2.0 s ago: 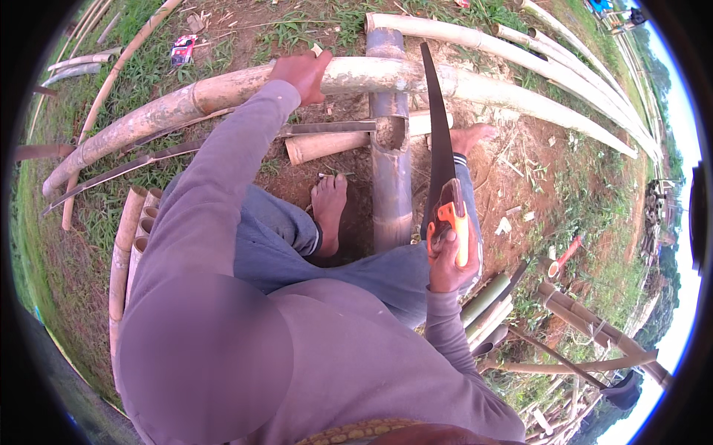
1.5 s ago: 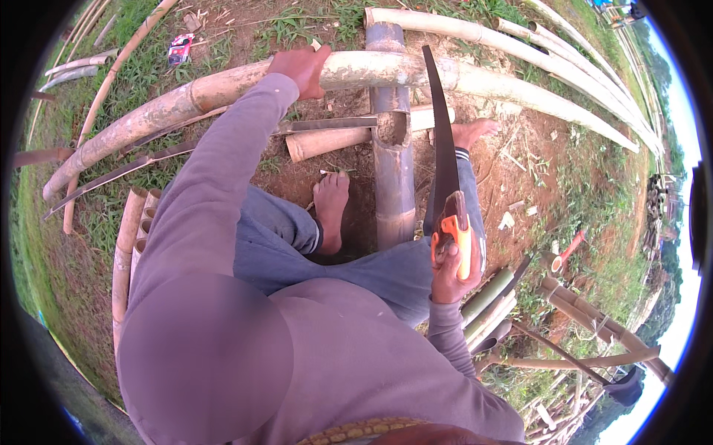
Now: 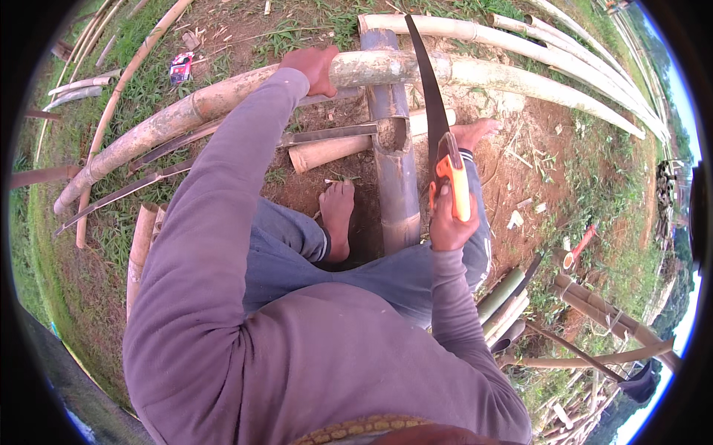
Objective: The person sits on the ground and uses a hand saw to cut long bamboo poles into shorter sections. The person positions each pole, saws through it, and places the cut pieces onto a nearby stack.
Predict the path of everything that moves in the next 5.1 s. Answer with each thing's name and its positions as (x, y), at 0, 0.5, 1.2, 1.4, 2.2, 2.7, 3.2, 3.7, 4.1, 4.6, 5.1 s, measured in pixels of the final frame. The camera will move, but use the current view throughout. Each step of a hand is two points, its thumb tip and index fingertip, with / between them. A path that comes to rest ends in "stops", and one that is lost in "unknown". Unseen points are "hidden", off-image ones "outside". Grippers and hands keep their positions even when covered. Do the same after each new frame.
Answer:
hand saw with orange handle: (439, 128) (437, 114) (445, 165) (440, 71) (442, 149) (440, 139) (437, 114) (435, 95) (432, 73) (422, 93) (422, 93)
thick pale bamboo pole: (340, 69) (340, 66) (340, 69) (350, 66) (341, 68) (339, 67) (341, 68) (342, 68) (345, 68) (346, 74) (322, 82)
left hand: (331, 94)/(331, 59) (332, 90)/(333, 53) (331, 94)/(333, 58) (339, 88)/(341, 51) (332, 88)/(332, 53) (328, 89)/(331, 53) (329, 89)/(331, 54) (330, 88)/(335, 50) (334, 90)/(336, 52) (349, 86)/(348, 46) outside
right hand: (445, 185)/(447, 185) (442, 166)/(445, 167) (447, 232)/(449, 231) (452, 110)/(452, 110) (448, 213)/(451, 210) (447, 198)/(450, 197) (442, 173)/(445, 174) (441, 145)/(443, 146) (441, 111)/(443, 114) (436, 177)/(454, 165) (439, 210)/(452, 201)

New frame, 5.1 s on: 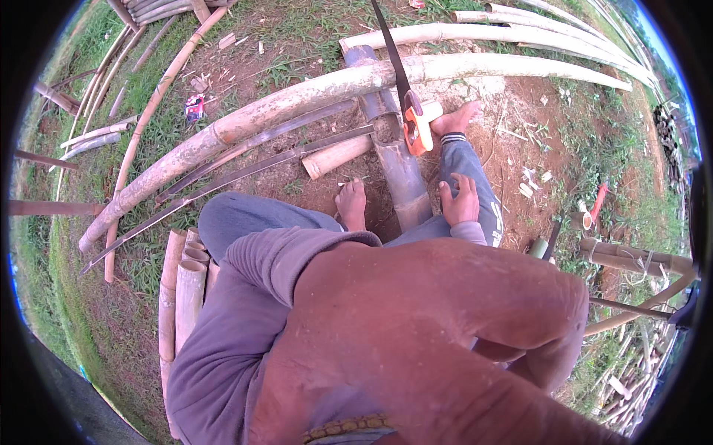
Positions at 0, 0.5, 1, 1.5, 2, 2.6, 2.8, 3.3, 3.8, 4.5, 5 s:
hand saw with orange handle: (403, 85) (403, 85) (403, 85) (403, 85) (403, 85) (403, 85) (403, 85) (403, 85) (400, 90) (436, 122) (407, 74)
thick pale bamboo pole: (317, 92) (317, 92) (317, 92) (317, 92) (317, 92) (317, 92) (317, 92) (317, 92) (337, 87) stops
left hand: outside/(539, 403) outside outside/(523, 403) outside/(487, 299) unknown
right hand: (443, 185)/(453, 175) (439, 185)/(449, 176) (442, 181)/(449, 174) (555, 318)/(621, 255) unknown

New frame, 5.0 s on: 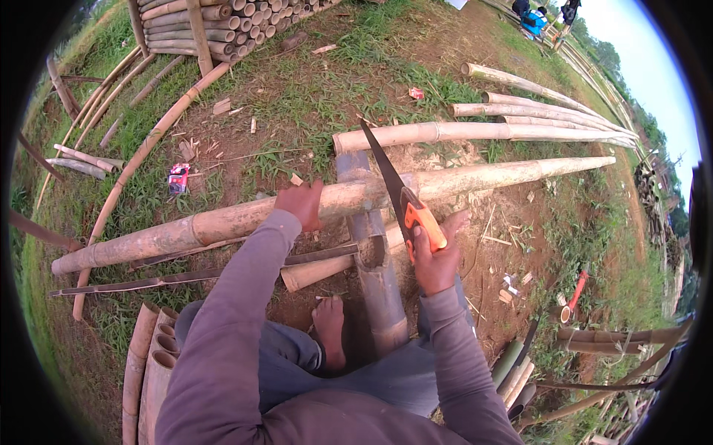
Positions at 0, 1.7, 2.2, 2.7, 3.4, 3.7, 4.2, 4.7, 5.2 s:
hand saw with orange handle: (399, 195) (411, 242) (404, 226) (404, 223) (415, 264) (395, 204) (382, 180) (393, 192) (402, 194)
left hand: (319, 227)/(314, 193) (314, 230)/(311, 195) (315, 227)/(312, 191) (317, 221)/(313, 187) (317, 226)/(315, 191) (319, 225)/(316, 189) (317, 228)/(312, 193) (325, 233)/(327, 195) (330, 228)/(330, 192)
right hand: (420, 235)/(422, 235) (434, 294)/(435, 291) (427, 274)/(430, 269) (423, 272)/(425, 273) (433, 323)/(436, 320) (407, 247)/(412, 248) (392, 220)/(401, 221) (405, 234)/(408, 231) (414, 229)/(417, 236)

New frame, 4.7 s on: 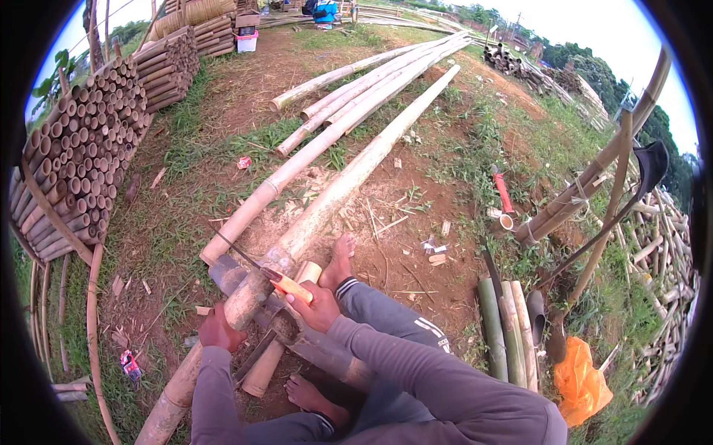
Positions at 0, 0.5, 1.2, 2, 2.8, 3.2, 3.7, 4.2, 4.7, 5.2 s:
hand saw with orange handle: (263, 268) (264, 268) (291, 292) (308, 302) (270, 276) (263, 266) stops
right hand: (288, 298)/(292, 292) (287, 291)/(297, 293) (331, 318)/(333, 316) (356, 328)/(355, 327) (302, 293)/(306, 295) (296, 285)/(301, 290) (288, 280)/(294, 284) (290, 283)/(295, 285) stops

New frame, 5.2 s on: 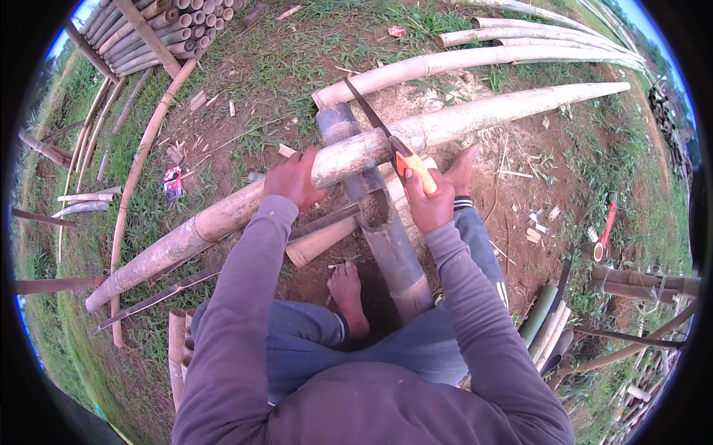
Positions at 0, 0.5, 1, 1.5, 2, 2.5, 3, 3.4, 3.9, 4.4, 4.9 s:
hand saw with orange handle: (390, 136) (390, 144) (400, 179) (414, 192) (391, 142) (395, 143) (390, 144) (397, 164) (397, 155) (402, 172) (403, 175)
thick pale bamboo pole: (323, 167) (317, 165) (309, 159) (321, 173) (322, 177) (327, 178) (322, 181) (322, 184) (324, 183) (317, 184) (318, 181)
left hand: (319, 196)/(312, 154) (316, 192)/(310, 154) (311, 185)/(306, 148) (318, 199)/(304, 157) (317, 203)/(306, 169) (321, 205)/(309, 168) (318, 205)/(306, 168) stops
right hand: (405, 174)/(410, 180) (408, 191)/(414, 194) (420, 229)/(427, 230) (438, 243)/(444, 237) (413, 177)/(416, 188) (414, 184)/(417, 190) (407, 184)/(413, 187) (413, 209)/(420, 209) (412, 196)/(419, 201) (415, 213)/(425, 220) (412, 217)/(421, 222)

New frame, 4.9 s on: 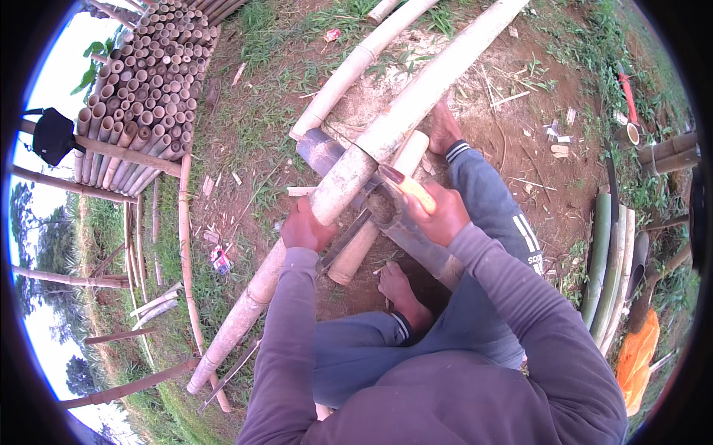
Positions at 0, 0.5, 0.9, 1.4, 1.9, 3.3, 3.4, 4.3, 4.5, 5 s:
hand saw with orange handle: (380, 167) (388, 175) (431, 188) (555, 202) hidden hidden hidden hidden hidden (540, 157)
thick pale bamboo pole: (324, 206) (320, 203) (276, 268) (261, 292) (254, 376) outside (293, 440) (289, 430) (281, 426) outside
left hand: (333, 225)/(306, 201) (332, 224)/(304, 200) (328, 232)/(300, 199) (306, 261)/(275, 227) (241, 376)/(225, 390) outside outside (289, 389)/(267, 385) (270, 371)/(249, 367) (270, 376)/(261, 369)
right hand: (407, 200)/(421, 199) (412, 202)/(423, 199) (483, 226)/(485, 226) (543, 220)/(548, 211) (437, 199)/(401, 187) (222, 334)/(236, 332) (222, 341)/(236, 339) (545, 187)/(549, 173) (566, 187)/(569, 191) (559, 180)/(560, 175)

